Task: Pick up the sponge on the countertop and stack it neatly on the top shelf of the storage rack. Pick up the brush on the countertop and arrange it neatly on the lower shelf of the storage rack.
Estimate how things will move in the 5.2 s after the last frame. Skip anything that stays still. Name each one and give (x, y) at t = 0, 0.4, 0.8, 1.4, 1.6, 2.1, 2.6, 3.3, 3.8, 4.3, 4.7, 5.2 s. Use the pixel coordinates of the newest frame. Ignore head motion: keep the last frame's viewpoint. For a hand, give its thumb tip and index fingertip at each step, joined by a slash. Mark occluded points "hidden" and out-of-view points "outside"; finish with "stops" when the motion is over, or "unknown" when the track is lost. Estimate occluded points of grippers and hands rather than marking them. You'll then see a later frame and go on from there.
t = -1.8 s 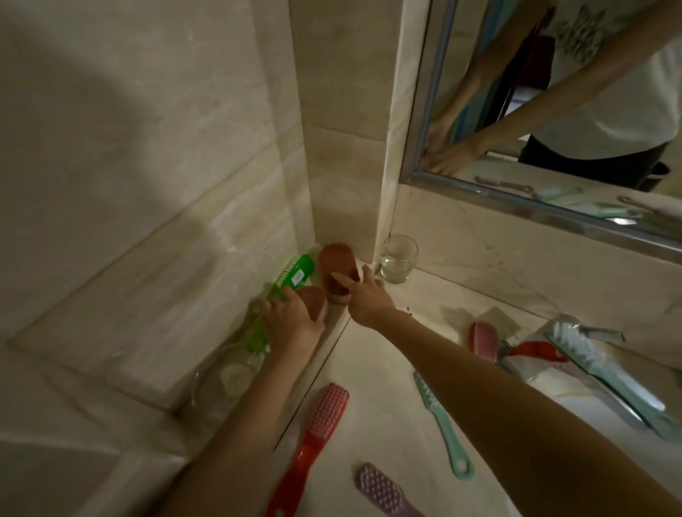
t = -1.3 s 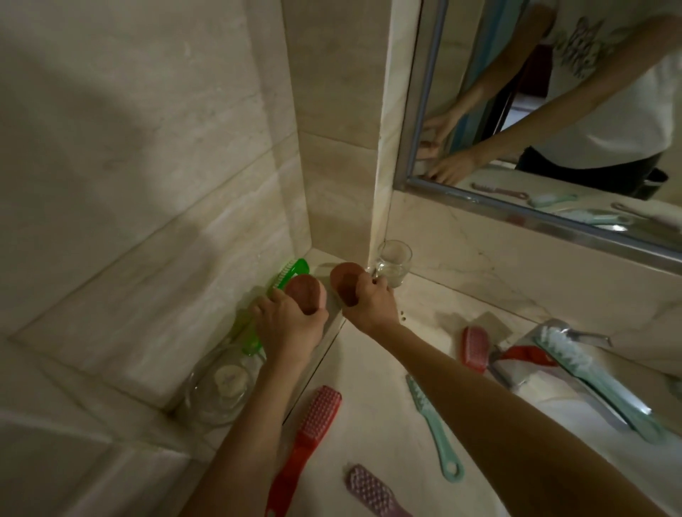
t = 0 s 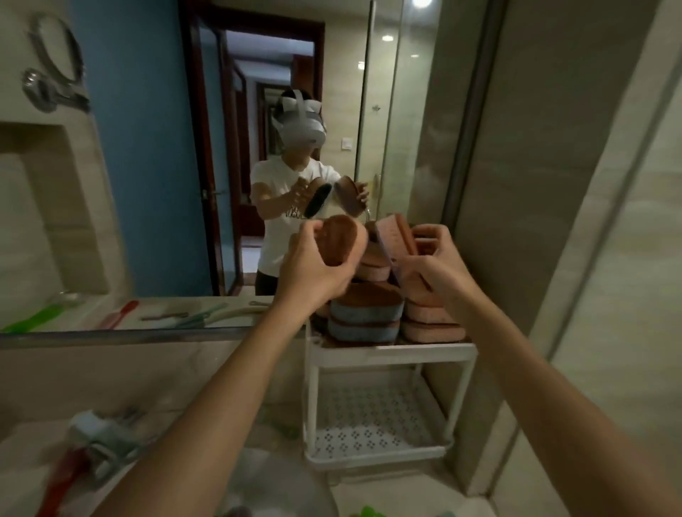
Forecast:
pink oval sponge with brown top: (341, 242) (376, 267) (377, 271) (381, 277) (379, 282) (379, 282) (382, 282) (370, 283) stops
pink oval sponge with brown top: (401, 248) (439, 274) (429, 278) (430, 284) (430, 284) (431, 283) (430, 282) (444, 285) stops
left hand: (360, 255)/(329, 217) (396, 277)/(383, 240) (392, 280)/(384, 244) (398, 279)/(397, 250) (391, 296)/(400, 265) (385, 317)/(392, 273) (393, 298)/(395, 262) (297, 488)/(301, 481) outside outside outside outside
right hand: (390, 257)/(408, 229) (429, 285)/(431, 248) (429, 289)/(422, 253) (429, 296)/(422, 261) (425, 297)/(422, 263) (427, 309)/(432, 277) (422, 308)/(430, 263) outside/(343, 482) outside outside outside outside

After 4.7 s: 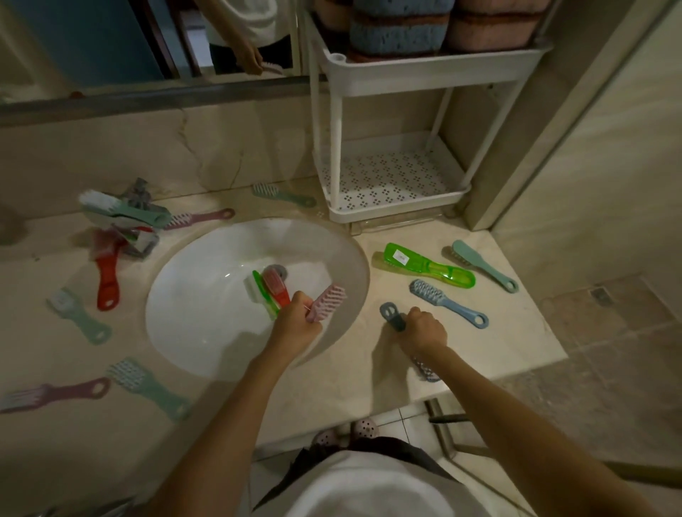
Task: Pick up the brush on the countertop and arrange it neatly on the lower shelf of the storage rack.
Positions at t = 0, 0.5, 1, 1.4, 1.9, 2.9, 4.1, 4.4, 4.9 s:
mauve brush with white bristles: (313, 316) (347, 256) (375, 181) (365, 182) (356, 187) (330, 181) (324, 184) stops
blue brush with white bristles: (408, 341) (410, 267) (423, 176) (394, 182) (379, 184) (361, 186) (339, 181) stops
left hand: (316, 321)/(314, 310) (348, 252)/(348, 258) (377, 181)/(371, 176) (370, 182)/(362, 182) (365, 180)/(351, 190) (350, 177)/(324, 156) (373, 175)/(377, 169) (401, 226)/(406, 226) (457, 287)/(406, 281)
right hand: (401, 324)/(410, 321) (414, 246)/(409, 255) (437, 172)/(435, 171) (405, 178)/(397, 179) (390, 186)/(383, 190) (378, 185)/(368, 180) (408, 180)/(394, 169) (462, 245)/(460, 237) (481, 267)/(484, 266)

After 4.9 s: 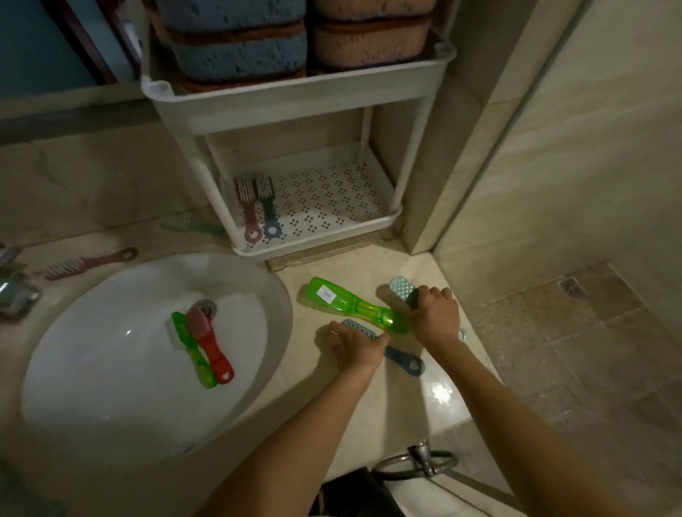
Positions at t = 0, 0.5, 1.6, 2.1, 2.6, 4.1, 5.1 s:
blue brush with white bristles: (385, 349) (356, 335) (270, 222) (264, 215) (269, 209) (304, 198) (302, 197)
mint green brush with white bristles: (422, 304) (429, 317) (302, 194) (286, 198) stops
mint green brush with white bristles: (6, 493) (6, 493) (6, 493) (6, 493) (6, 493) (6, 493) (34, 481)
left hand: (386, 332)/(332, 324) (357, 347)/(332, 323) (284, 231)/(260, 222) (275, 222)/(257, 217) (264, 207)/(269, 213) (276, 214)/(277, 197) outside
right hand: (416, 302)/(420, 299) (414, 311)/(423, 314) (308, 200)/(306, 197) (295, 200)/(289, 202) (297, 197)/(291, 199) (317, 208)/(314, 198) outside/(9, 481)

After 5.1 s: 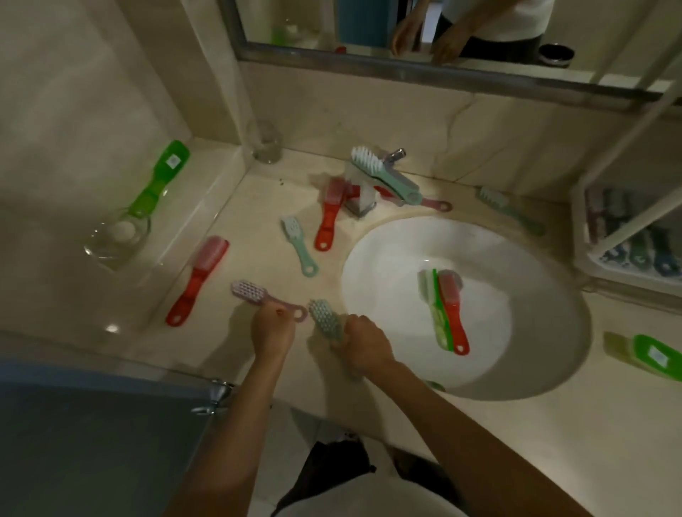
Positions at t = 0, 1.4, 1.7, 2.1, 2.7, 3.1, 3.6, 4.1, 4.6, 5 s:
mauve brush with white bristles: (269, 301) (440, 247) (621, 272) outside (649, 233) (659, 235) outside outside outside outside
mint green brush with white bristles: (338, 336) (522, 284) outside outside outside outside outside stops
left hand: (283, 310)/(286, 312) (440, 253)/(431, 251) (616, 280)/(604, 281) outside (652, 229)/(665, 236) (660, 239)/(677, 233) outside (676, 264)/(677, 251) (671, 265)/(674, 251) outside
right hand: (331, 340)/(345, 328) (507, 293)/(518, 293) (673, 308)/(680, 310) outside outside outside outside outside outside outside

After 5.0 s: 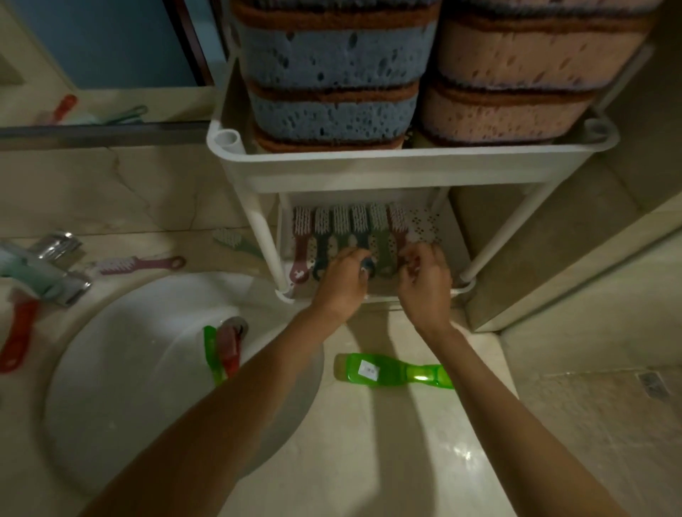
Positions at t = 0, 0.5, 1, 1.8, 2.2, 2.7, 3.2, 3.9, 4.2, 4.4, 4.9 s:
mint green brush with white bristles: outside outside outside outside outside outside (84, 380) (344, 295) (352, 259) (350, 249) (349, 249)
mauve brush with white bristles: (141, 264) (141, 264) (141, 264) (141, 264) (138, 262) (150, 268) (185, 336) (414, 274) (428, 238) (428, 233) (421, 227)
left hand: (363, 266)/(368, 244) (198, 391)/(208, 388) outside outside outside outside (86, 392)/(81, 395) (340, 310)/(350, 310) (352, 267)/(352, 265) (348, 250)/(357, 252) (349, 246)/(354, 245)
right hand: (410, 268)/(405, 254) (251, 372)/(247, 365) (79, 382)/(80, 381) (132, 336)/(143, 341) (154, 262)/(159, 252) (163, 280)/(169, 264) (188, 351)/(198, 352) (405, 288)/(404, 306) (414, 235)/(416, 260) (416, 228)/(427, 248) (414, 228)/(429, 228)

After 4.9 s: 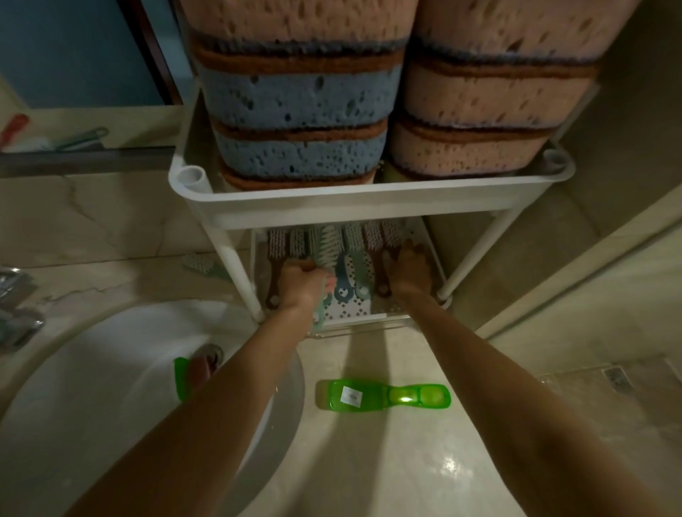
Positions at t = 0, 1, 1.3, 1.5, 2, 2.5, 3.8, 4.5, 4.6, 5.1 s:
mint green brush with white bristles: (325, 273) (397, 254) (414, 250) (414, 249) (413, 246) (409, 262) stops
mint green brush with white bristles: (207, 267) (207, 267) (207, 267) (207, 267) (207, 267) (207, 267) (211, 272) (119, 299) (122, 301) (135, 319)
left hand: (325, 270)/(331, 270) (354, 262)/(361, 264) (337, 272)/(343, 278) (335, 274)/(344, 281) (336, 281)/(345, 285) (337, 286)/(346, 287) (113, 388)/(123, 386) outside (2, 310)/outside outside
right hand: (389, 248)/(404, 247) (387, 273)/(397, 272) (405, 263)/(415, 262) (408, 268)/(417, 262) (404, 274)/(415, 260) (392, 278)/(399, 253) (225, 279)/(234, 267) (127, 323)/(138, 317) (131, 326)/(144, 319) (153, 343)/(162, 335)

